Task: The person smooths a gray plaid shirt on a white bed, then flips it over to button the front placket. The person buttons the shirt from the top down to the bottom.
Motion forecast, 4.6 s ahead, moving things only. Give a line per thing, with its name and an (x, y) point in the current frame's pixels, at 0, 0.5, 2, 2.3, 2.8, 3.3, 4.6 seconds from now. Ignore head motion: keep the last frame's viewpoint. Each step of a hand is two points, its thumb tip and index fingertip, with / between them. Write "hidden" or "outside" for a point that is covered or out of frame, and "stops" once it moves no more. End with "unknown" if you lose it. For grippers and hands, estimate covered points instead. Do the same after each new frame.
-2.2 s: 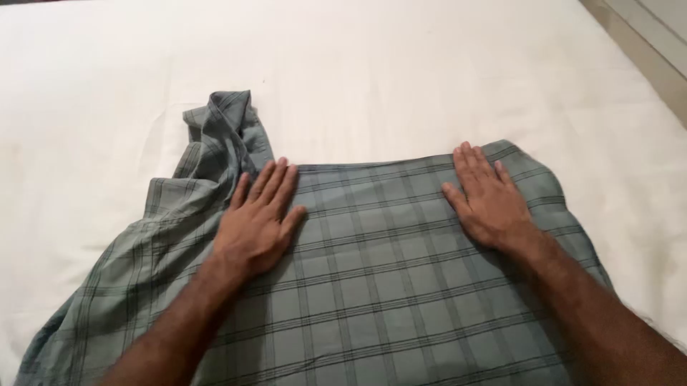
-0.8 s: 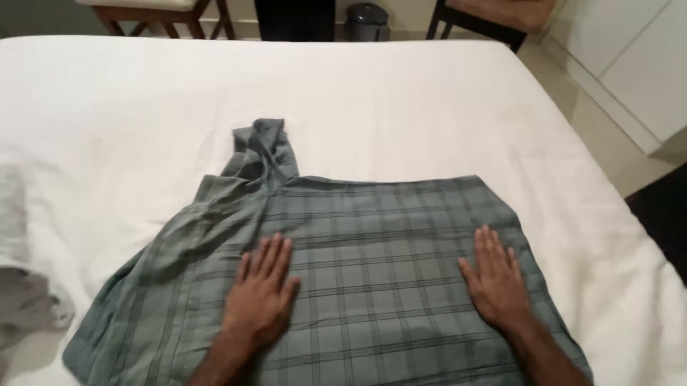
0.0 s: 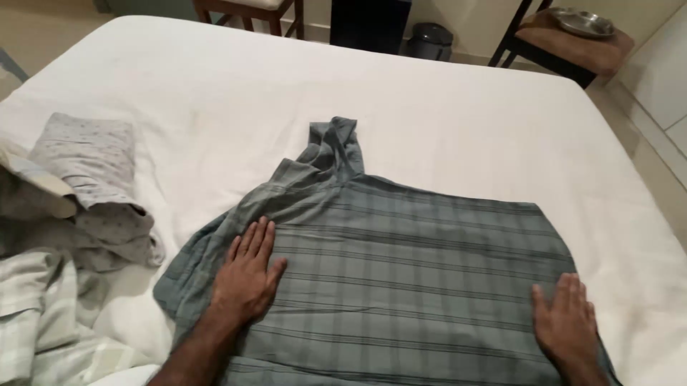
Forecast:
left hand: (282, 258)/(269, 222) (320, 281)/(313, 243) (319, 321)/(312, 280) (299, 311)/(287, 273) (287, 297)/(267, 264) (278, 287)/(251, 255) (286, 265)/(272, 229)
right hand: (536, 289)/(569, 275) (459, 297)/(479, 263) (421, 336)/(436, 296) (434, 332)/(458, 298) (460, 323)/(485, 297) (489, 313)/(526, 294) (518, 295)/(555, 278)

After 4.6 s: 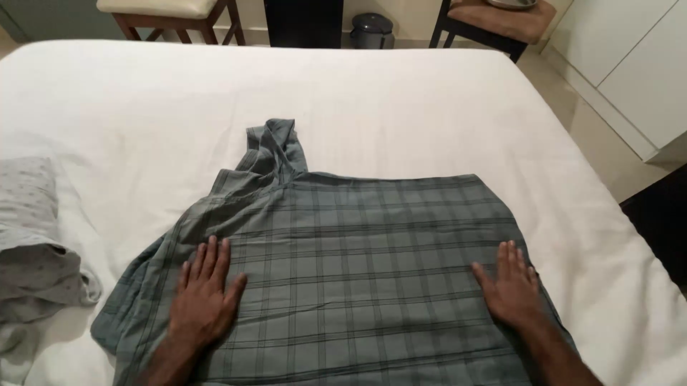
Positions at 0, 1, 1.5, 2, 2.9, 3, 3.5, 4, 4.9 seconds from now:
left hand: (241, 274)/(222, 240) (280, 223)/(270, 193) (351, 214)/(349, 187) (357, 186)/(354, 163) (315, 221)/(304, 191) (312, 224)/(299, 193) (296, 239)/(277, 206) (283, 247)/(257, 217) (334, 281)/(320, 247)
right hand: (473, 265)/(505, 243) (426, 226)/(443, 199) (412, 204)/(425, 176) (423, 187)/(427, 165) (473, 217)/(498, 197) (475, 222)/(499, 202) (479, 233)/(504, 211) (494, 245)/(521, 223) (413, 277)/(428, 243)

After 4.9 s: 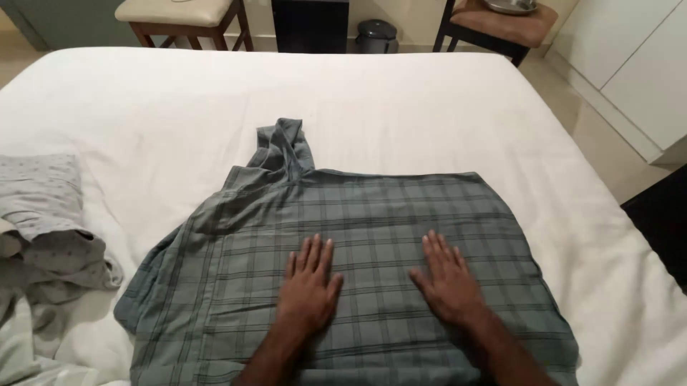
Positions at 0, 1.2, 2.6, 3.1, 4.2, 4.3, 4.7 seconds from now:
left hand: (339, 272)/(325, 241) (242, 295)/(219, 268) (291, 318)/(275, 285) (278, 313)/(256, 282) (254, 305)/(214, 283) stops
right hand: (414, 270)/(428, 238) (464, 275)/(499, 259) (401, 312)/(437, 277) (408, 308)/(455, 275) (430, 313)/(496, 282) (438, 317)/(499, 284) (464, 327)/(514, 283)

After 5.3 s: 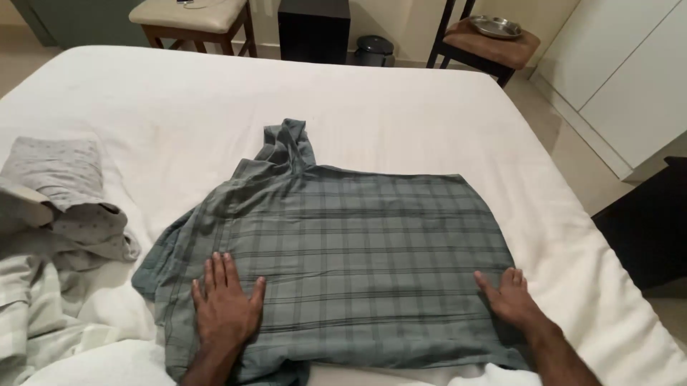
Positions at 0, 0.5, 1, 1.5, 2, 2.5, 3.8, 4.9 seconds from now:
left hand: (260, 278)/(223, 254) (266, 270)/(248, 239) (241, 258)/(213, 237) (297, 289)/(285, 256) (268, 281)/(250, 254) (269, 289)/(245, 256) (270, 287)/(241, 263) (270, 299)/(243, 270)
right hand: (478, 276)/(512, 270) (466, 258)/(495, 243) (477, 262)/(511, 252) (428, 289)/(458, 253) (446, 299)/(484, 272) (464, 293)/(496, 275) (462, 304)/(501, 285) (450, 326)/(495, 308)

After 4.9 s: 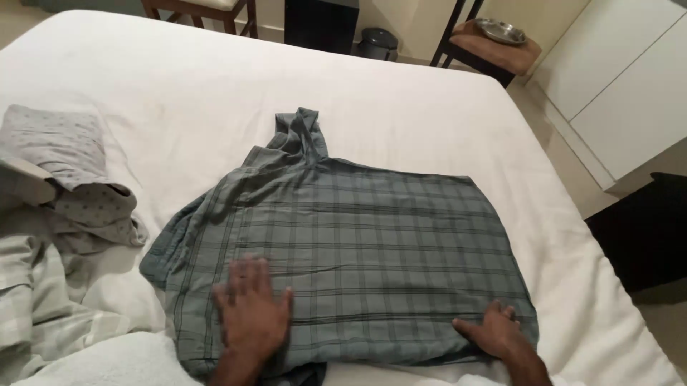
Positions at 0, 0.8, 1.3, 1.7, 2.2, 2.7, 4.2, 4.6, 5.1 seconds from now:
gray plaid shirt: (346, 263) (346, 263) (355, 258) (346, 258) (360, 242) (375, 225) (354, 305) (357, 296) (347, 282)
left hand: (290, 291)/(261, 260) (234, 294)/(188, 276) (203, 251)/(207, 226) (172, 289)/(166, 262) unknown
right hand: (455, 323)/(498, 308) (432, 353)/(408, 310) (478, 326)/(479, 309) (519, 312)/(507, 295) unknown

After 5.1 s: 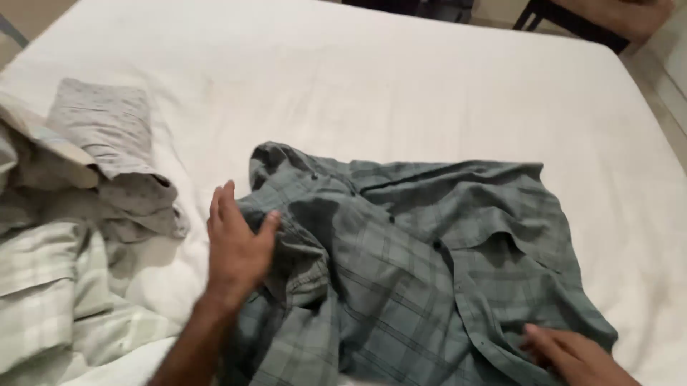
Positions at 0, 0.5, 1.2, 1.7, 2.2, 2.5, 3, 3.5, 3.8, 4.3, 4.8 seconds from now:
gray plaid shirt: (397, 273) (412, 275) (392, 310) (393, 288) (371, 301) (383, 306) (378, 302) (387, 281) (388, 283) (415, 227) (406, 231)
left hand: (276, 214)/(226, 181) (288, 321)/(278, 284) (280, 267)/(258, 232) (253, 283)/(226, 268) (86, 189)/(52, 176) (239, 242)/(239, 233) (193, 177)/(197, 171) (269, 168)/(264, 139) (264, 187)/(239, 177) (291, 93)/(278, 80) (304, 317)/(318, 286)
right hand: (543, 360)/(523, 326) (553, 348)/(570, 360) outside/(544, 364) (558, 301)/(571, 285) (516, 301)/(521, 279) (515, 305)/(529, 278) (522, 298)/(522, 285) (523, 265)/(543, 258) (520, 247)/(532, 239) (613, 199)/(626, 193) (511, 346)/(511, 305)

